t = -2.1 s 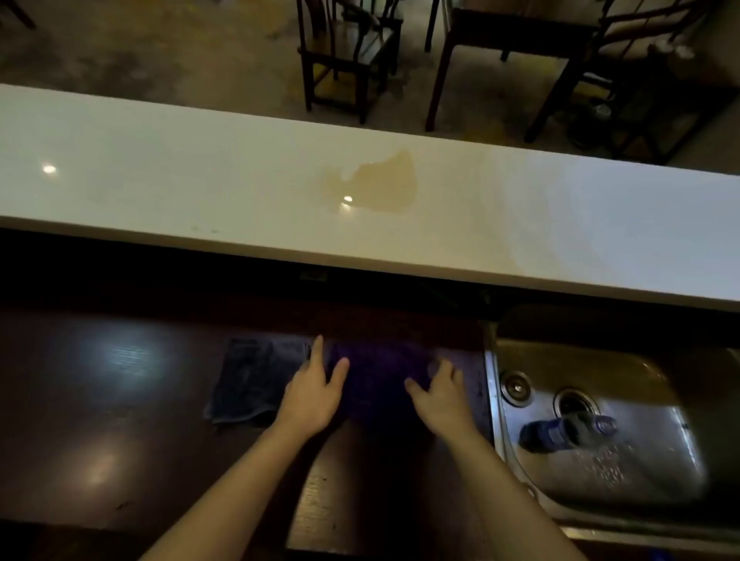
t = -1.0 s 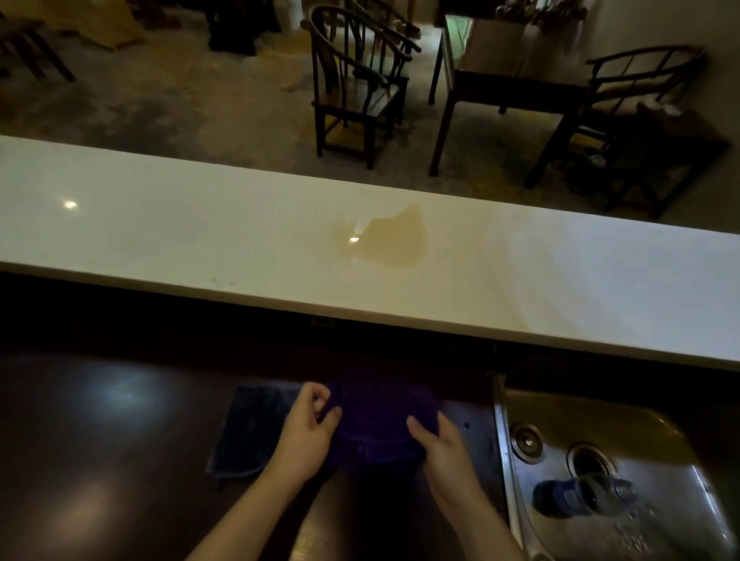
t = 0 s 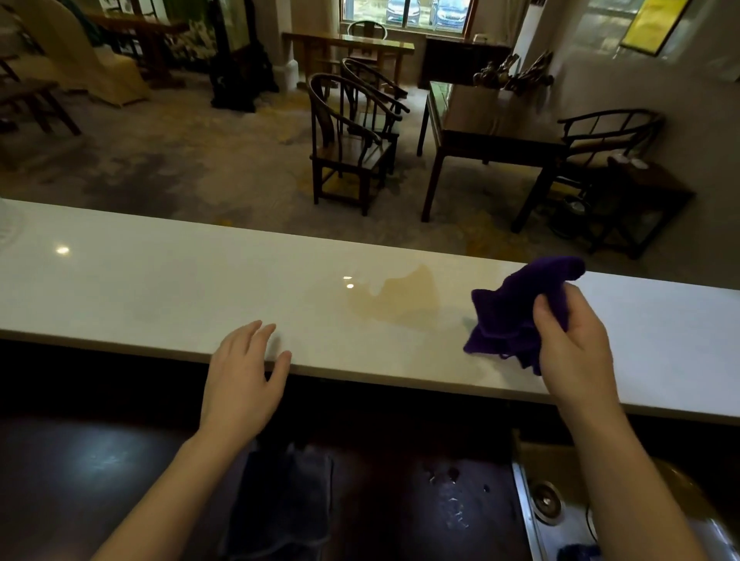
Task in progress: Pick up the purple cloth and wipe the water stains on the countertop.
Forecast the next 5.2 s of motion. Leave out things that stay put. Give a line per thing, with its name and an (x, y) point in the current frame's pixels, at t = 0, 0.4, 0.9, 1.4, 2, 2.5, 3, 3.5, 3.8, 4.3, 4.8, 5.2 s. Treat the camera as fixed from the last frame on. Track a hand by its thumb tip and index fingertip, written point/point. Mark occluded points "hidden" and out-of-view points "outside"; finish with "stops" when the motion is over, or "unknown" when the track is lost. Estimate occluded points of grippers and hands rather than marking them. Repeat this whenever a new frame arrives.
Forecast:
purple cloth: (524, 312) (464, 327) (355, 310) (364, 319) (481, 311) (476, 285) (383, 268) (295, 294) (318, 318) (466, 316) (482, 303) (382, 278)
left hand: (284, 355)/(271, 330) (283, 358)/(270, 341) (284, 358)/(270, 343) (284, 359)/(270, 343) (284, 359)/(270, 343) (284, 358)/(270, 341) (283, 356)/(270, 341) (286, 356)/(267, 333) (283, 362)/(254, 344) (283, 360)/(260, 350) stops
right hand: (535, 297)/(528, 281) (430, 333)/(430, 307) (316, 324)/(318, 297) (349, 353)/(332, 328) (453, 321)/(449, 304) (438, 281)/(445, 267) (345, 269)/(349, 255) (264, 316)/(254, 299) (293, 350)/(279, 326) (438, 330)/(433, 307) (445, 298)/(451, 282) (343, 282)/(348, 264)

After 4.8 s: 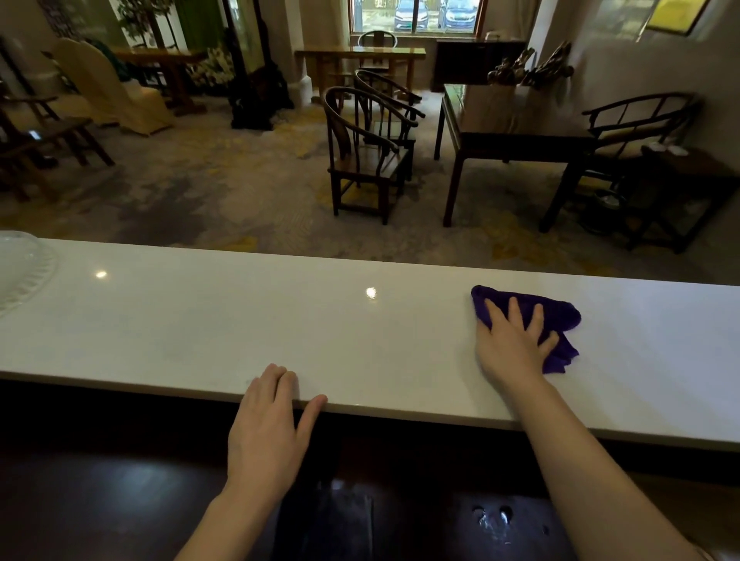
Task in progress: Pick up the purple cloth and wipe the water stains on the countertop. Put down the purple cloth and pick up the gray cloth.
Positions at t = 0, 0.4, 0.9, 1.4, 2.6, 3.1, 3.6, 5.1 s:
purple cloth: (528, 324) (414, 301) (333, 342) (468, 364) outside outside (443, 560) (451, 523)
gray cloth: (327, 524) (327, 524) (327, 524) (327, 524) (327, 524) (327, 524) (327, 524) (348, 512)
left hand: (318, 396)/(293, 389) (318, 398)/(293, 388) (312, 405)/(300, 378) (318, 398)/(293, 388) (444, 494)/(451, 497) (421, 529)/(412, 516) (422, 533)/(402, 486) (305, 482)/(306, 475)
right hand: (486, 320)/(490, 301) (373, 307)/(378, 287) (304, 370)/(295, 344) (433, 381)/(426, 348) (500, 510)/(491, 506) (460, 528)/(458, 520) (456, 511)/(460, 481) (359, 502)/(349, 472)

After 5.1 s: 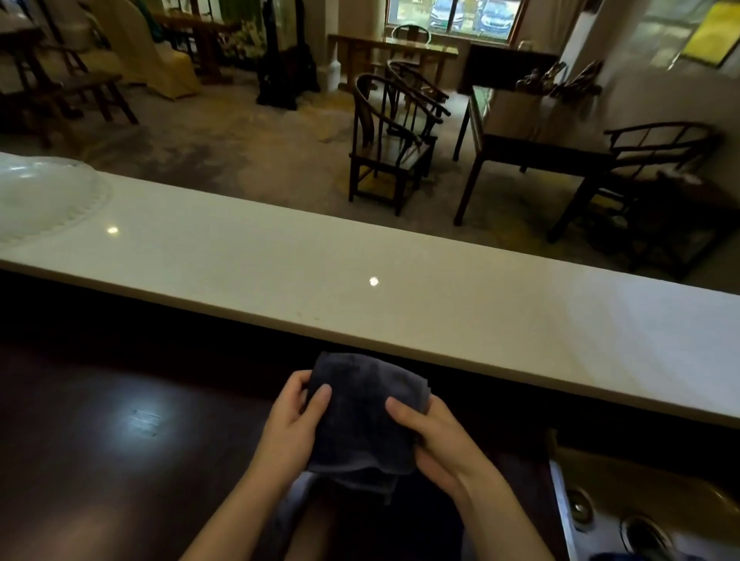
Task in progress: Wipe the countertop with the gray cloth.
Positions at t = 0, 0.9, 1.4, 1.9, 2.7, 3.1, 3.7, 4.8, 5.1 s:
gray cloth: (363, 419) (614, 318) (581, 350) (434, 329) (382, 276) (452, 279) (548, 296) (371, 265) (373, 292)
left hand: (331, 386)/(331, 383) (360, 339)/(341, 314) (352, 334)/(341, 319) (355, 335)/(341, 318) (338, 350)/(334, 319) (335, 354)/(333, 322) (332, 356)/(335, 322) (329, 359)/(338, 315) (330, 361)/(333, 312)
right hand: (378, 402)/(368, 385) (630, 301)/(622, 289) (532, 358)/(547, 321) (395, 354)/(399, 309) (353, 292)/(352, 261) (429, 283)/(427, 260) (522, 292)/(526, 271) (343, 280)/(339, 259) (354, 325)/(342, 288)

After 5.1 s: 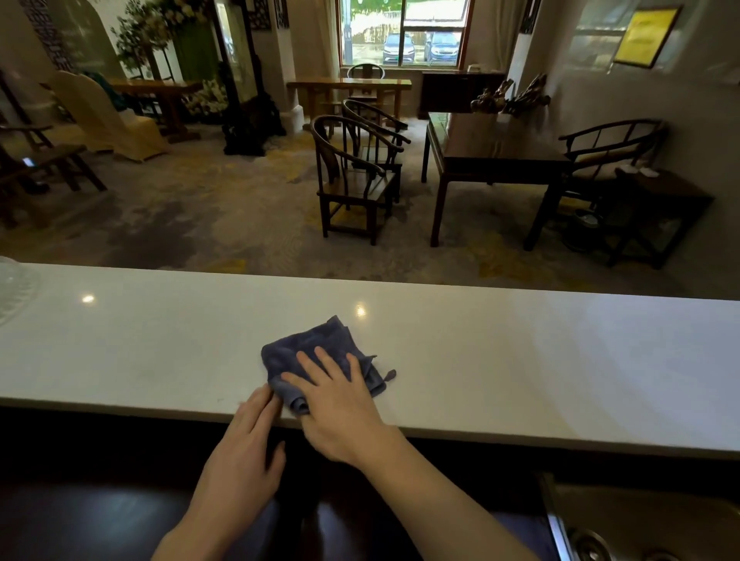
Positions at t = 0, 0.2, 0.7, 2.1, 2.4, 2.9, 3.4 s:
gray cloth: (320, 364) (343, 383) (430, 363) (419, 406) (345, 498) outside outside
left hand: (279, 453)/(277, 395) (279, 455)/(276, 400) (278, 455)/(278, 403) (395, 372)/(403, 366) (317, 461)/(317, 441) (245, 547)/(234, 523) outside/(255, 510)
right hand: (301, 406)/(285, 364) (331, 429)/(310, 382) (417, 390)/(402, 354) (456, 346)/(426, 346) (380, 426)/(355, 439) outside/(302, 535) (314, 559)/(317, 539)

